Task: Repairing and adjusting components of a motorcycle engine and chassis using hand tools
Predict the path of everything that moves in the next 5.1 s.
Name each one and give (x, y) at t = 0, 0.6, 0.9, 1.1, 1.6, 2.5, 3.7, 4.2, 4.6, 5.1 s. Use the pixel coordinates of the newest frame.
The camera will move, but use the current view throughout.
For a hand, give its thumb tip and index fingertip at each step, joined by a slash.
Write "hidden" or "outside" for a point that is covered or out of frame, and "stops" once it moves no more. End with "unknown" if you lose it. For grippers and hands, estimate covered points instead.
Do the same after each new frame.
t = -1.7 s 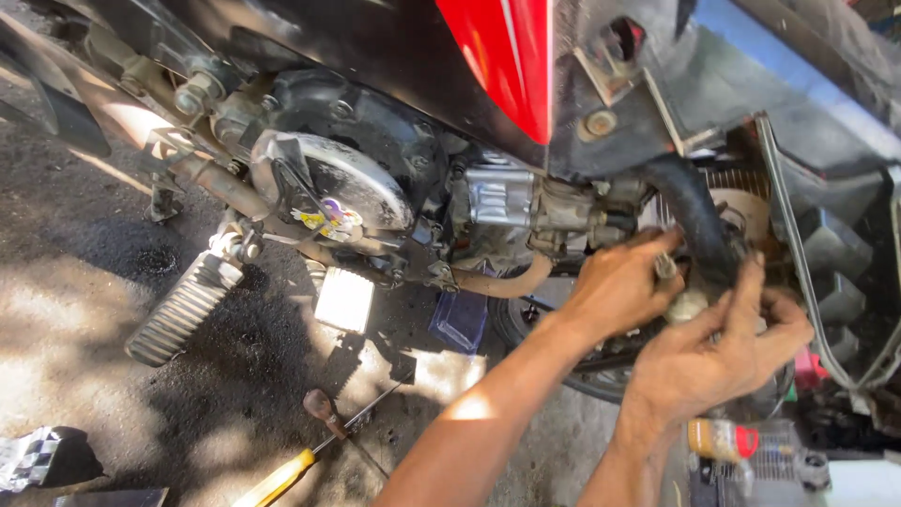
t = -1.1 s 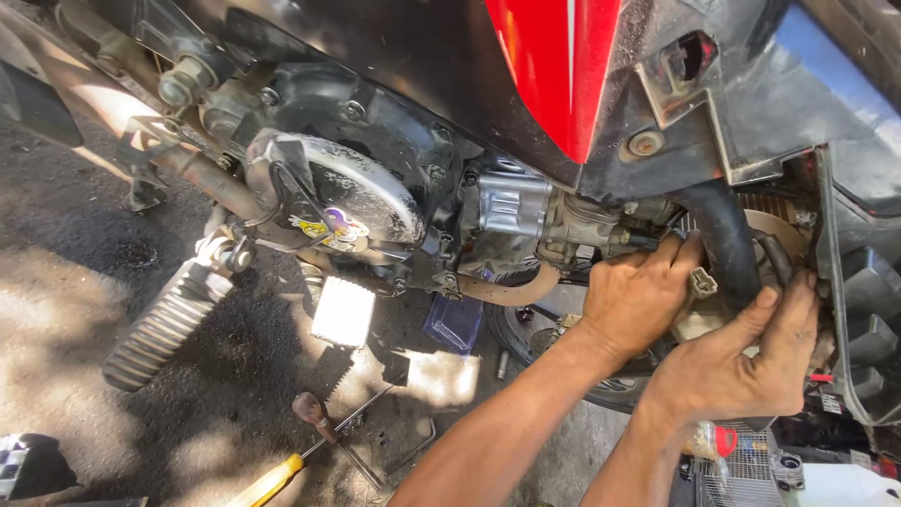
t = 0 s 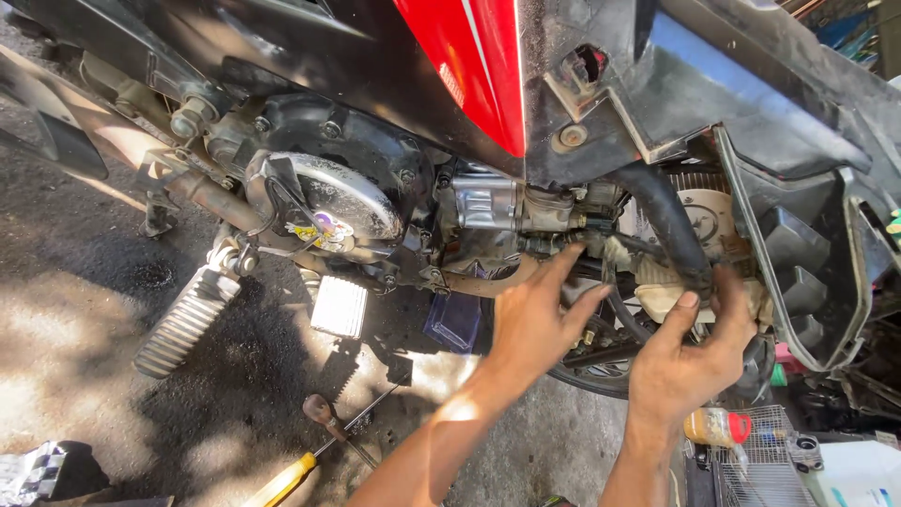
small grey wiring connector: (615, 253) (597, 264) (590, 266) (600, 264) hidden hidden hidden hidden hidden hidden
left hand: (605, 285)/(583, 241) (619, 259)/(612, 271) (634, 257)/(640, 270) (641, 260)/(624, 279) (632, 265)/(642, 274) (645, 273)/(650, 246) (713, 252)/(715, 207) (640, 248)/(647, 223) (669, 232)/(671, 218) (672, 226)/(687, 211)
right hand: (699, 293)/(731, 270) (672, 288)/(720, 244) (660, 282)/(716, 220) (663, 255)/(709, 195) (659, 251)/(684, 202) (679, 227)/(695, 208) (721, 247)/(714, 222) (710, 245)/(717, 230) (652, 258)/(708, 217) (634, 245)/(699, 213)

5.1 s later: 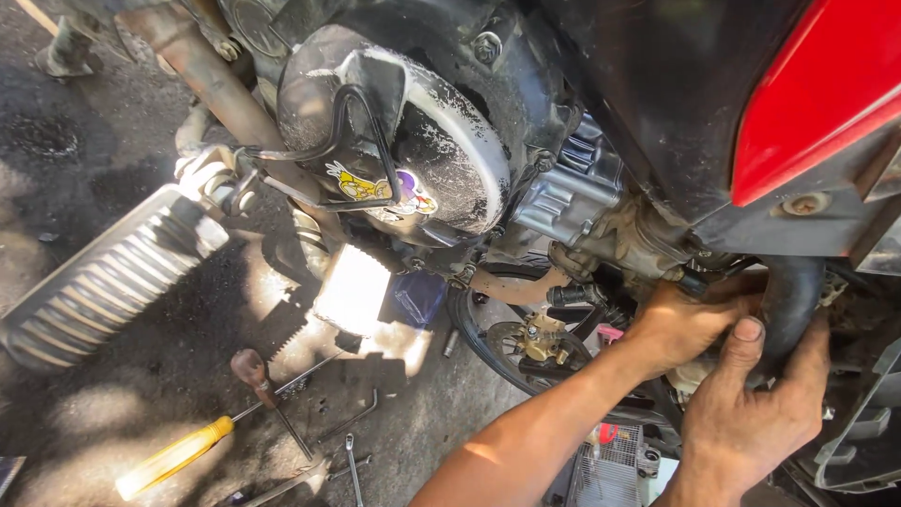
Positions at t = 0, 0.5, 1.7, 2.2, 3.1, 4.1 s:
left hand: (761, 303)/(768, 288) (768, 300)/(755, 308) (789, 298)/(792, 330) (779, 300)/(779, 330) (784, 308)/(784, 328) (787, 296)/(781, 323)
right hand: (750, 324)/(819, 310) (746, 338)/(814, 319) (725, 329)/(825, 324) (729, 336)/(792, 320) (740, 332)/(808, 313) (735, 337)/(811, 297)

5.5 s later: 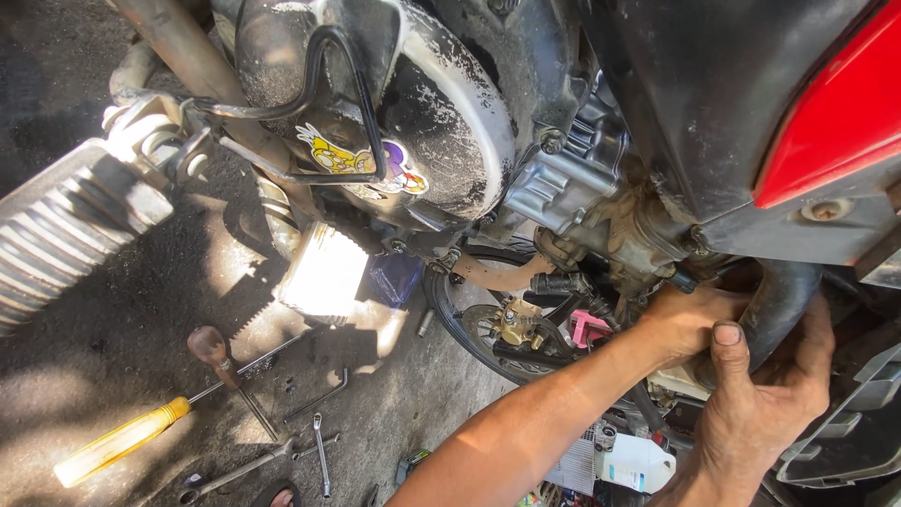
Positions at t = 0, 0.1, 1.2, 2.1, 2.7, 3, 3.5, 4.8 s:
black spark plug cap with lead: (556, 283) (556, 283) (556, 283) (572, 299) (660, 283) (642, 260) (642, 269) hidden
left hand: (771, 304)/(757, 320) (762, 309)/(749, 322) (766, 309)/(761, 316) (485, 305)/(483, 285) (434, 326)/(435, 312) (430, 328)/(431, 316) (486, 336)/(493, 323) (470, 358)/(478, 327)
right hand: (727, 325)/(805, 286) (726, 320)/(790, 292) (724, 315)/(771, 303) (593, 323)/(638, 311) (671, 311)/(698, 312) (654, 282)/(688, 277) (647, 293)/(687, 288) outside

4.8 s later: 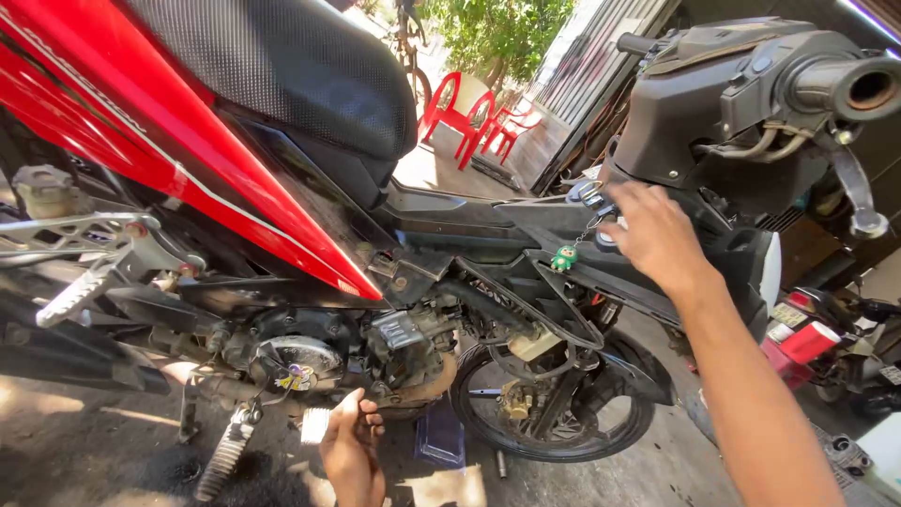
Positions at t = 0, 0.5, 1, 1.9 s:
ignition key with green charm: (572, 249) (562, 231) (555, 228) hidden
right hand: (594, 233)/(606, 194) (601, 214)/(602, 180) (604, 210)/(597, 207) unknown

